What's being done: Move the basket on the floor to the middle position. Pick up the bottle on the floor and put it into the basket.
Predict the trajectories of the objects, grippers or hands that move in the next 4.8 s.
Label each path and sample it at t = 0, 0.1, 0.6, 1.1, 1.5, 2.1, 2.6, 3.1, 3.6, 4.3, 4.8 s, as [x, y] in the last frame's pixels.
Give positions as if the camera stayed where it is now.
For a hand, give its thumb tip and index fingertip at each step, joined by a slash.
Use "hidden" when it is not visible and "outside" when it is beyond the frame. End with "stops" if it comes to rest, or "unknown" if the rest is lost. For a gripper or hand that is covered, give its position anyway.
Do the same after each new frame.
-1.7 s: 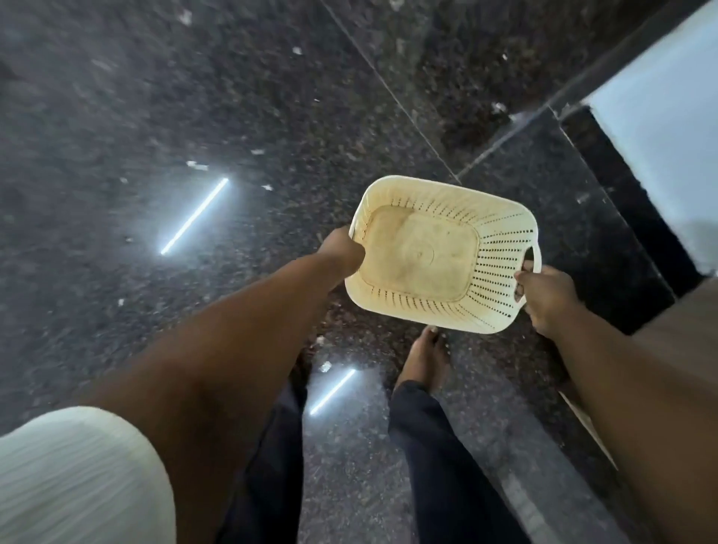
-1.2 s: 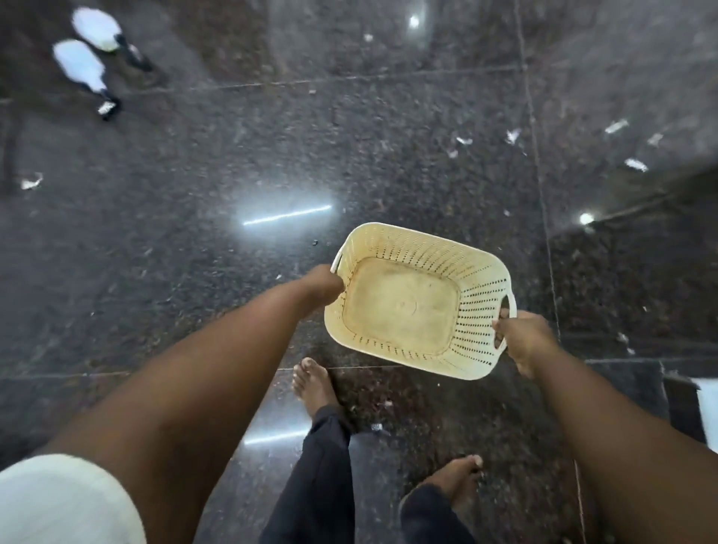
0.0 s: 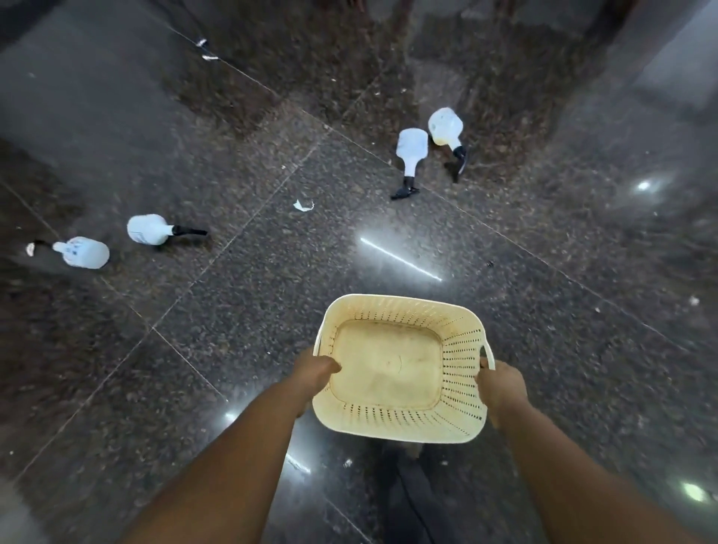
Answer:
cream plastic basket: [401, 368] [390, 340] [344, 248] [300, 184] [295, 151] [279, 146] stops
white spray bottle with black trigger: [412, 154] [412, 154] [412, 154] [412, 154] [412, 154] [412, 154] [412, 154] [412, 154] [414, 151] [295, 102] [263, 111]
yellowish-white spray bottle with black trigger: [448, 132] [448, 132] [448, 132] [448, 132] [448, 132] [448, 132] [448, 132] [448, 132] [447, 127] [345, 62] [263, 88]
left hand: [338, 368]/[337, 357] [325, 344]/[328, 332] [279, 268]/[285, 256] [243, 198]/[252, 191] [251, 161]/[255, 157] [244, 155]/[247, 155] [311, 133]/[295, 107] [411, 175]/[395, 155] [417, 170]/[409, 175] [304, 114]/[304, 130] [271, 119]/[267, 119]
right hand: [484, 378]/[472, 373] [473, 346]/[460, 344] [413, 238]/[403, 243] [364, 171]/[353, 168] [345, 145]/[337, 141] [321, 135]/[315, 131] [381, 120]/[383, 117] [454, 157]/[451, 144] [451, 154]/[443, 152] [356, 51]/[365, 36] [265, 63]/[267, 68]

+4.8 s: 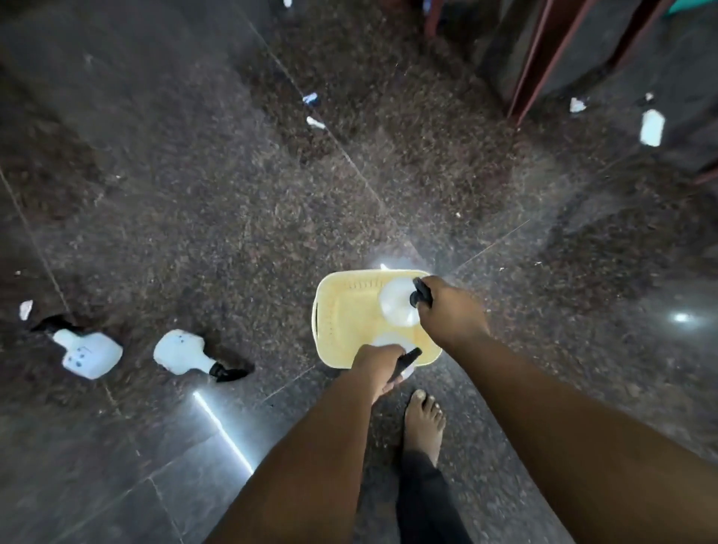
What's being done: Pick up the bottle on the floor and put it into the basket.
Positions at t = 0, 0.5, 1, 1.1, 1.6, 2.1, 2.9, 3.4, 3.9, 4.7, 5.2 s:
white spray bottle with black trigger: [397, 354] [410, 327] [400, 322] [399, 323] [410, 326] stops
yellowish-white spray bottle with black trigger: [402, 302] [404, 287] [400, 290] [399, 290] [388, 293] [392, 294] [386, 295] stops
white spray bottle with blue dots: [88, 352] [88, 352] [88, 352] [88, 352] [88, 352] [88, 352] [88, 352] [88, 352] [88, 352] [88, 352] [101, 362]
left hand: [400, 358]/[398, 365] [410, 323]/[411, 323] [413, 332]/[410, 340] [414, 332]/[409, 339] [425, 323]/[415, 340] [411, 325]/[405, 325] [385, 322]/[386, 331] unknown
right hand: [424, 294]/[421, 289] [420, 282]/[416, 278] [416, 285]/[411, 284] [414, 284]/[409, 284] [399, 287]/[391, 289] [400, 286]/[392, 287] [392, 300]/[381, 270] [276, 364]/[260, 328] [162, 403]/[147, 378] [195, 382]/[188, 370] [213, 377]/[199, 371]

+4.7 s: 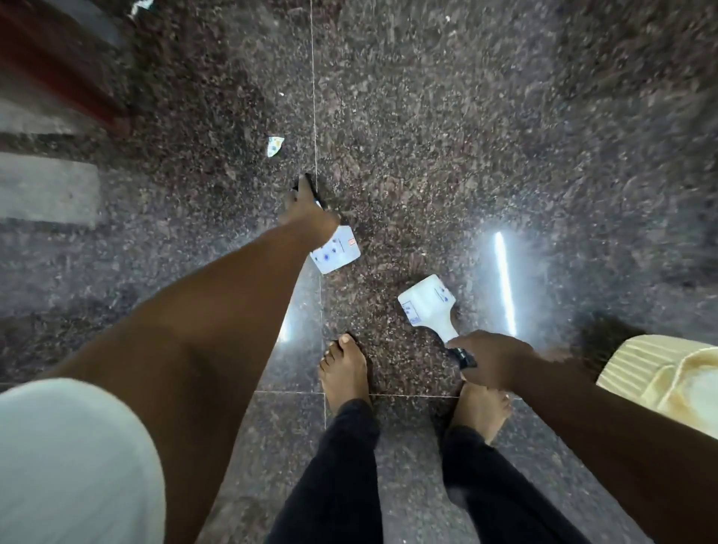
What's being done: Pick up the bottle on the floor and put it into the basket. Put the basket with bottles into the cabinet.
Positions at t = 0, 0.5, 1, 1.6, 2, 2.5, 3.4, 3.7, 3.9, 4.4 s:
cream plastic basket: [668, 381] [668, 381] [668, 381] [668, 381] [668, 381] [668, 381] [668, 381] [668, 381] [691, 406] [675, 399]
white spray bottle with black trigger: [431, 307] [432, 304] [438, 304] outside outside outside outside [716, 449] [716, 449] [672, 431]
white spray bottle with blue dots: [334, 247] [343, 265] [353, 284] [624, 407] outside outside [703, 386] [699, 384] [699, 384] [683, 379]
right hand: [464, 371]/[443, 340] [459, 360]/[439, 337] [465, 347]/[453, 316] outside outside outside outside outside outside [601, 477]/[596, 474]

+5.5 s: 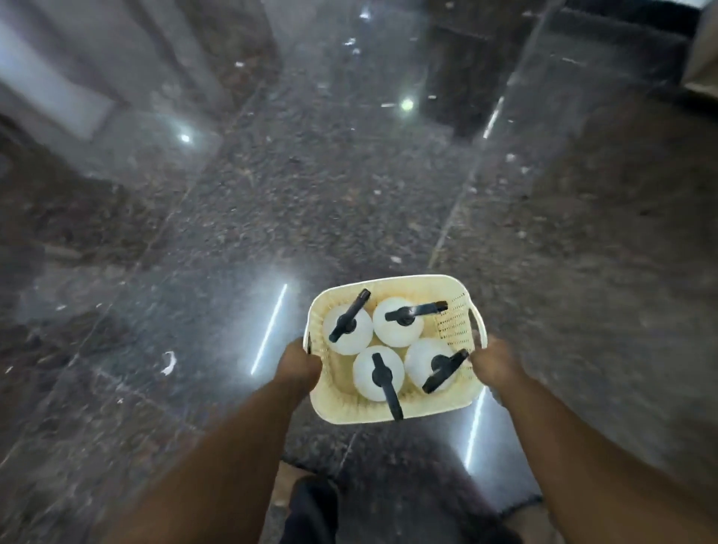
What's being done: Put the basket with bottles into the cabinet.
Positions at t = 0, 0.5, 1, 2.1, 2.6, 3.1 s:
cream plastic basket: [395, 350] outside outside outside outside outside
white spray bottle with black trigger: [432, 363] outside outside outside outside outside
yellowish-white spray bottle with black trigger: [398, 321] outside outside outside outside outside
white spray bottle with black trigger: [379, 374] outside outside outside outside outside
white spray bottle with blue dots: [348, 330] outside outside outside outside outside
left hand: [316, 359]/[323, 355] [685, 362]/[674, 367] outside outside unknown
right hand: [476, 359]/[467, 352] outside outside outside unknown

